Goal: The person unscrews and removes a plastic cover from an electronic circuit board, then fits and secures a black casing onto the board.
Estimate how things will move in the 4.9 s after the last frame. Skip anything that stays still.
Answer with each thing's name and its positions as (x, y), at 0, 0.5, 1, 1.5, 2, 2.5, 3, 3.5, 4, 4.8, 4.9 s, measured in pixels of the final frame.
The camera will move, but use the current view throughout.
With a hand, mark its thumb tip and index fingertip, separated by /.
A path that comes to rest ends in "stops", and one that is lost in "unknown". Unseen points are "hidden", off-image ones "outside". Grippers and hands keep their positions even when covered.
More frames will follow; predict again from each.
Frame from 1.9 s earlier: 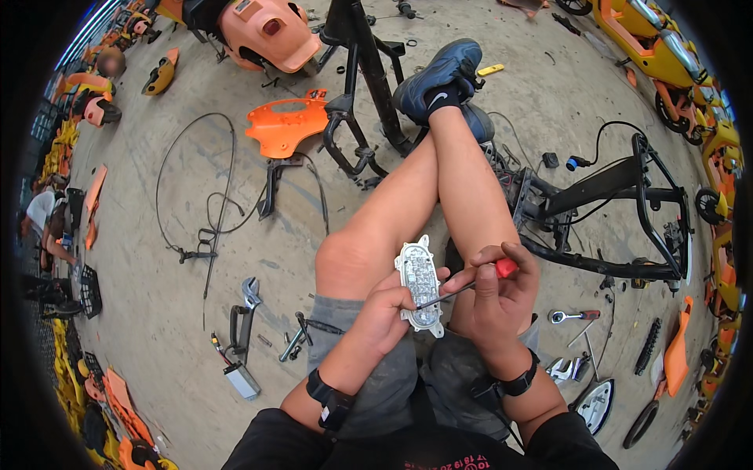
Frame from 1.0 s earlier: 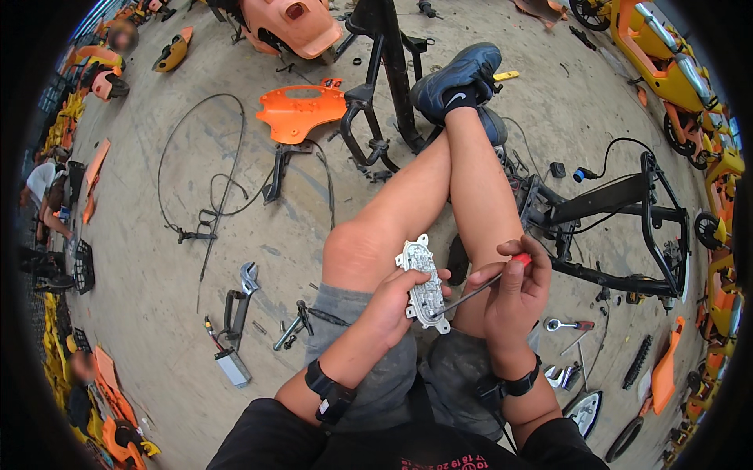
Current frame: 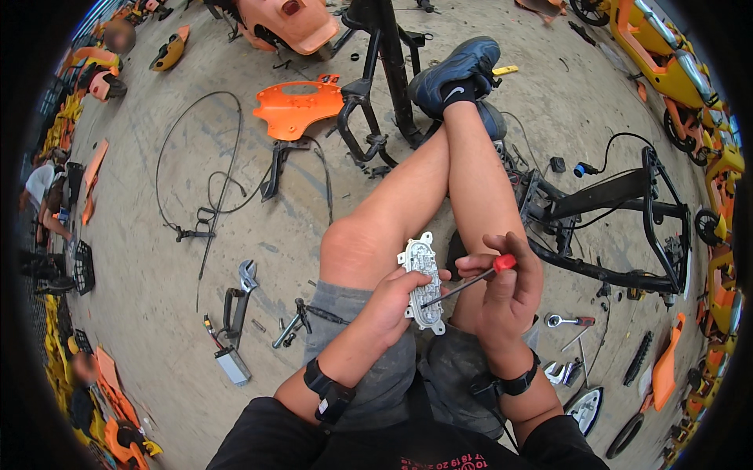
red-handled screwdriver: (476, 278) (474, 285) (474, 284) (473, 286) (472, 288) (472, 290) (473, 296) (481, 302) (479, 303) (464, 316) (465, 311)
right hand: (502, 270)/(509, 236) (496, 282)/(504, 252) (501, 282)/(500, 256) (499, 289)/(496, 265) (498, 286)/(494, 262) (491, 294)/(500, 260) (492, 297)/(488, 275) (493, 317)/(522, 271) (501, 316)/(513, 274) (478, 327)/(484, 305) (476, 325)/(495, 299)

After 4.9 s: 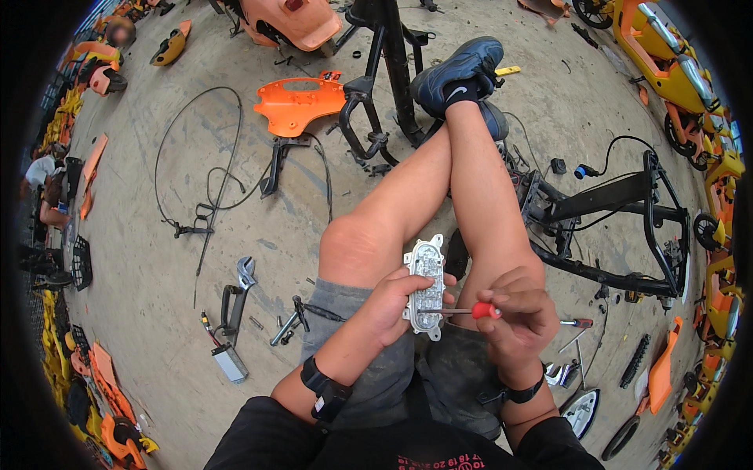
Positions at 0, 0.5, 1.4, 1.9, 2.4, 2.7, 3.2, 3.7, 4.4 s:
left hand: (430, 279)/(444, 268) (428, 277)/(441, 264) (427, 278)/(440, 264) (426, 274)/(439, 260) (426, 275)/(439, 258) (425, 272)/(437, 256) (428, 277)/(443, 268) (428, 274)/(442, 259) (422, 266)/(434, 247)
right hand: (477, 325)/(497, 299) (474, 319)/(477, 289) (475, 336)/(499, 300) (472, 327)/(477, 303) (485, 317)/(491, 294) (491, 321)/(474, 292) (459, 343)/(495, 310) (472, 327)/(468, 290) (462, 334)/(477, 303)

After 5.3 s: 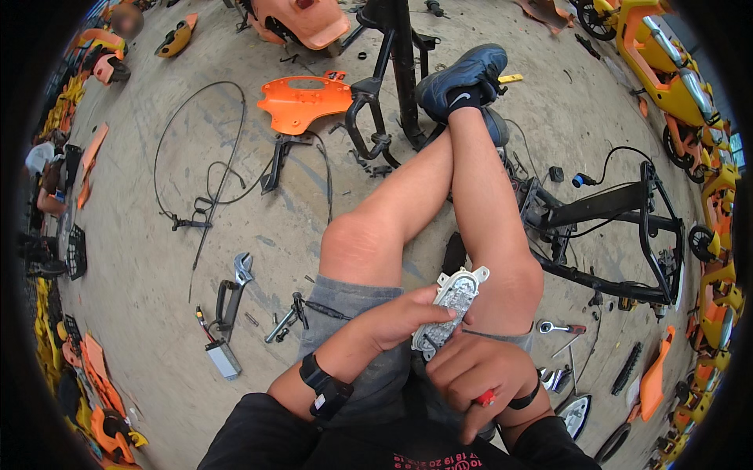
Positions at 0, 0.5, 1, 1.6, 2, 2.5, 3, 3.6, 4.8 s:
white oval LED circuit board module: (447, 313) (436, 287) (423, 275) (443, 295) (456, 326) (441, 292) (422, 274) (436, 289) (428, 284)
red-handled screwdriver: (467, 376) (475, 329) (471, 318) (470, 355) (472, 384) (475, 340) (469, 315) (472, 349) (475, 318)
left hand: (455, 313)/(469, 300) (440, 281)/(453, 271) (429, 271)/(435, 257) (453, 294)/(462, 281) (465, 332)/(479, 312) (448, 291)/(459, 275) (427, 269)/(436, 256) (443, 285)/(453, 272) (434, 275)/(441, 263)
right hand: (457, 436)/(474, 403) (495, 338)/(483, 351) (517, 310)/(492, 331) (477, 402)/(454, 387) (451, 434)/(428, 419) (499, 356)/(485, 358) (512, 315)/(477, 326) (464, 393)/(455, 379) (505, 292)/(493, 334)

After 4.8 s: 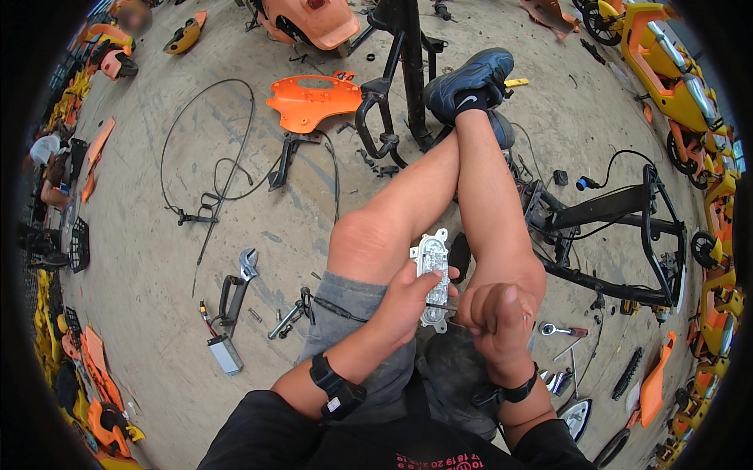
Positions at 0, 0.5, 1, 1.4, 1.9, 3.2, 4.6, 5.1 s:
white oval LED circuit board module: (433, 281) (421, 268) (425, 263) (436, 281) (439, 282) (448, 297) (433, 279) (447, 300)
red-handled screwdriver: (480, 313) (482, 309) (498, 322) (511, 322) (508, 319) (492, 353) (501, 319) (492, 347)
left hand: (439, 272)/(446, 260) (427, 266)/(425, 246) (431, 263)/(431, 241) (441, 267)/(455, 264) (447, 272)/(458, 269) (457, 293)/(467, 285) (439, 269)/(451, 264) (456, 295)/(466, 287)
right hand: (510, 287)/(497, 329) (529, 275)/(510, 319) (541, 323)/(515, 344) (573, 316)/(539, 344) (554, 311)/(527, 339) (489, 398)/(495, 377) (527, 338)/(481, 323) (477, 390)/(461, 376)

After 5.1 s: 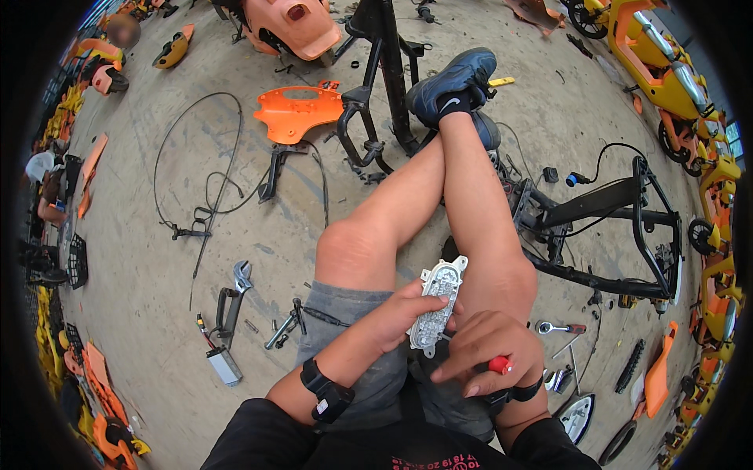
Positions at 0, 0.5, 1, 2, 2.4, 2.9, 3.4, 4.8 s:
white oval LED circuit board module: (437, 305) (429, 295) (412, 273) (431, 295) (433, 298) (432, 300) (438, 318) (437, 318)
red-handled screwdriver: (479, 352) (481, 333) (482, 303) (498, 294) (500, 297) (490, 305) (492, 330) (497, 326)
left hand: (445, 300)/(455, 291) (435, 285)/(445, 278) (417, 268)/(426, 258) (425, 266)/(450, 281) (419, 263)/(452, 283) (419, 260)/(453, 289) (439, 273)/(461, 305) (439, 274)/(465, 301)
right hand: (465, 396)/(448, 382) (481, 339)/(480, 349) (518, 282)/(496, 312) (561, 287)/(528, 311) (551, 309)/(520, 292) (492, 333)/(479, 308) (469, 341)/(463, 332) (488, 358)/(473, 337)

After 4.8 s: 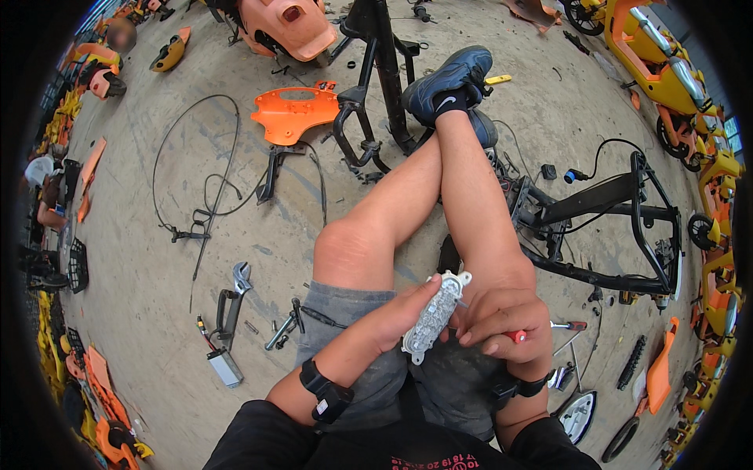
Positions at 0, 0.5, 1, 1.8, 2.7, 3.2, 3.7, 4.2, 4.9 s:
white oval LED circuit board module: (434, 316) (432, 311) (431, 300) hidden (428, 294) (433, 282) (428, 288) (427, 294) (428, 279)
red-handled screwdriver: (493, 323) (497, 308) (493, 295) (497, 310) (495, 285) (500, 276) (500, 278) (489, 299) (494, 279)
left hand: (436, 272)/(463, 299) (429, 269)/(458, 292) (422, 264)/(453, 277) unknown
right hand: (484, 355)/(469, 335) (534, 312)/(501, 326) (538, 305)/(501, 287) (503, 320)/(472, 302) (553, 273)/(513, 296) (567, 260)/(531, 279) (570, 279)/(528, 267) (505, 328)/(480, 310) (564, 270)/(517, 292)

